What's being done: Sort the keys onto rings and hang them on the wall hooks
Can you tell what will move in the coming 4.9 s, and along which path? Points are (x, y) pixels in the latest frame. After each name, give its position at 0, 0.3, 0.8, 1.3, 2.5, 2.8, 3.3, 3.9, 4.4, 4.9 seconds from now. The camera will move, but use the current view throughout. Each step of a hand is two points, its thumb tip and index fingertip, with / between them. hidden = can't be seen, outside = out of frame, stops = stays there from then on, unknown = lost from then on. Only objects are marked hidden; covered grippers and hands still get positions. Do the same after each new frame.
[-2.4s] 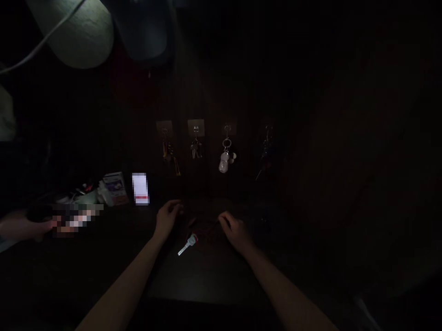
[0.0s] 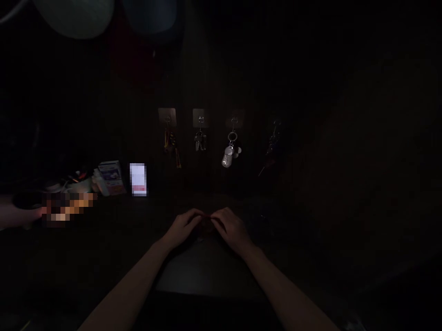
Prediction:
silver key with red cord: (206, 221) (212, 226) (215, 228) (209, 215) (212, 218) (214, 216) (214, 220) (183, 193) (170, 151) (169, 143)
left hand: (200, 217)/(205, 217) (210, 242)/(212, 228) (217, 239)/(219, 231) (204, 212)/(210, 210) (205, 231)/(206, 208) (205, 226)/(208, 210) (215, 216)/(215, 217) (192, 176)/(191, 179) (172, 136)/(172, 138) (166, 126)/(167, 128)
right hand: (214, 221)/(209, 220) (222, 214)/(219, 212) (222, 216)/(217, 212) (224, 211)/(217, 207) (236, 205)/(231, 199) (231, 207)/(227, 201) (221, 216)/(215, 210) (224, 212)/(220, 202) stops

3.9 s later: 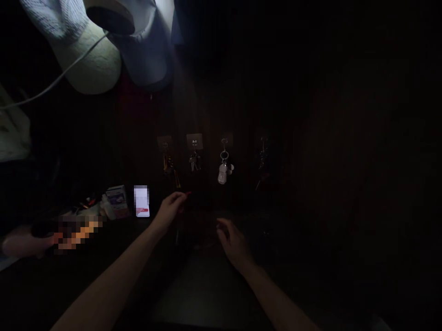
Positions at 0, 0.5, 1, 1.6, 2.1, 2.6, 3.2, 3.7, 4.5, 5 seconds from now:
silver key with red cord: (180, 213) (168, 174) (168, 166) (168, 168) stops
key with brown cord: (200, 245) (200, 245) (200, 245) (200, 245) (200, 245) (200, 245) (200, 245) (206, 245) (198, 236) (199, 237)
left hand: (187, 196)/(187, 199) (168, 161)/(169, 162) (164, 152)/(165, 154) (164, 164)/(164, 166) (172, 197)/(171, 195) (189, 223)/(191, 221) (200, 241)/(199, 234) (201, 255)/(198, 238) (199, 237)/(207, 232) (199, 242)/(205, 228)
right hand: (221, 230)/(217, 220) (220, 231)/(215, 222) (220, 231)/(215, 222) (221, 231)/(215, 222) (222, 231)/(215, 224) (224, 229)/(218, 221) (227, 228)/(221, 222) (223, 240)/(220, 239) (226, 225)/(222, 223) (227, 225)/(224, 223)

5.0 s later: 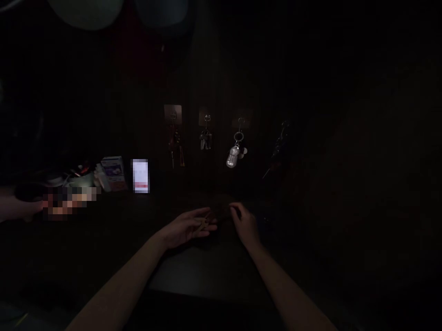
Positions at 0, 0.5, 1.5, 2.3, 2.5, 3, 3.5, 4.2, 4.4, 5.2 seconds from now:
key with brown cord: (212, 219) (217, 212) (229, 210) (176, 141) stops
left hand: (205, 223)/(211, 209) (208, 225)/(212, 211) (223, 197)/(220, 202) (175, 120)/(174, 123) (176, 120)/(174, 123) (172, 125)/(171, 126) (168, 131)/(167, 129) (177, 130)/(173, 125) (176, 138)/(169, 128) (202, 208)/(198, 198)

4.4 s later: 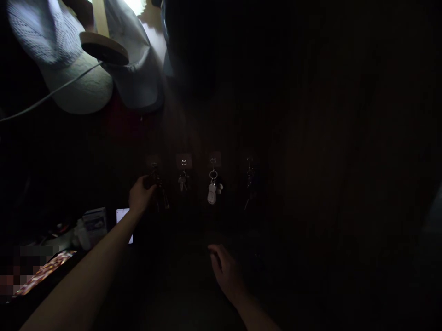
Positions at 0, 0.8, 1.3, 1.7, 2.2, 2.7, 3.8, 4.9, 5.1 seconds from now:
keys with blue fob: (258, 258) (258, 258) (258, 257) (259, 255) (215, 261) (210, 268) (209, 260) (211, 267) (211, 265)
left hand: (156, 185)/(150, 176) (185, 255)/(182, 243) (198, 270)/(202, 271) (199, 267)/(202, 272) (203, 265)/(206, 254) (206, 266)/(213, 262) (201, 258)/(204, 257) (211, 273)/(214, 266) (209, 268)/(212, 262)
right hand: (214, 256)/(207, 250) (213, 258)/(205, 252) (238, 252)/(230, 250) (256, 253)/(256, 254) (223, 250)/(224, 254) (215, 253)/(215, 255) (218, 252)/(217, 251) (212, 261)/(205, 257) (213, 256)/(210, 258)

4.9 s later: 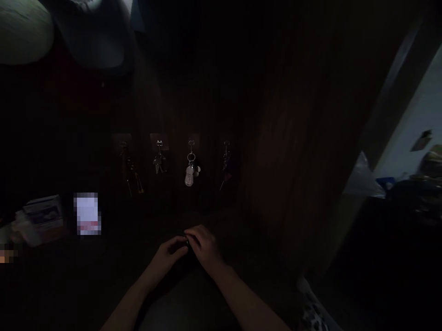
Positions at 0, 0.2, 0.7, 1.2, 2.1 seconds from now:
keys with blue fob: (188, 242) (188, 240) (188, 240) (199, 232) (227, 166)
left hand: (188, 247)/(191, 241) (186, 243)/(189, 237) (180, 237)/(187, 233) (182, 240)/(186, 235) (183, 241)/(186, 237)
right hand: (189, 236)/(182, 234) (190, 232)/(187, 234) (196, 225)/(194, 228) (208, 218)/(206, 220) (230, 150)/(228, 151)

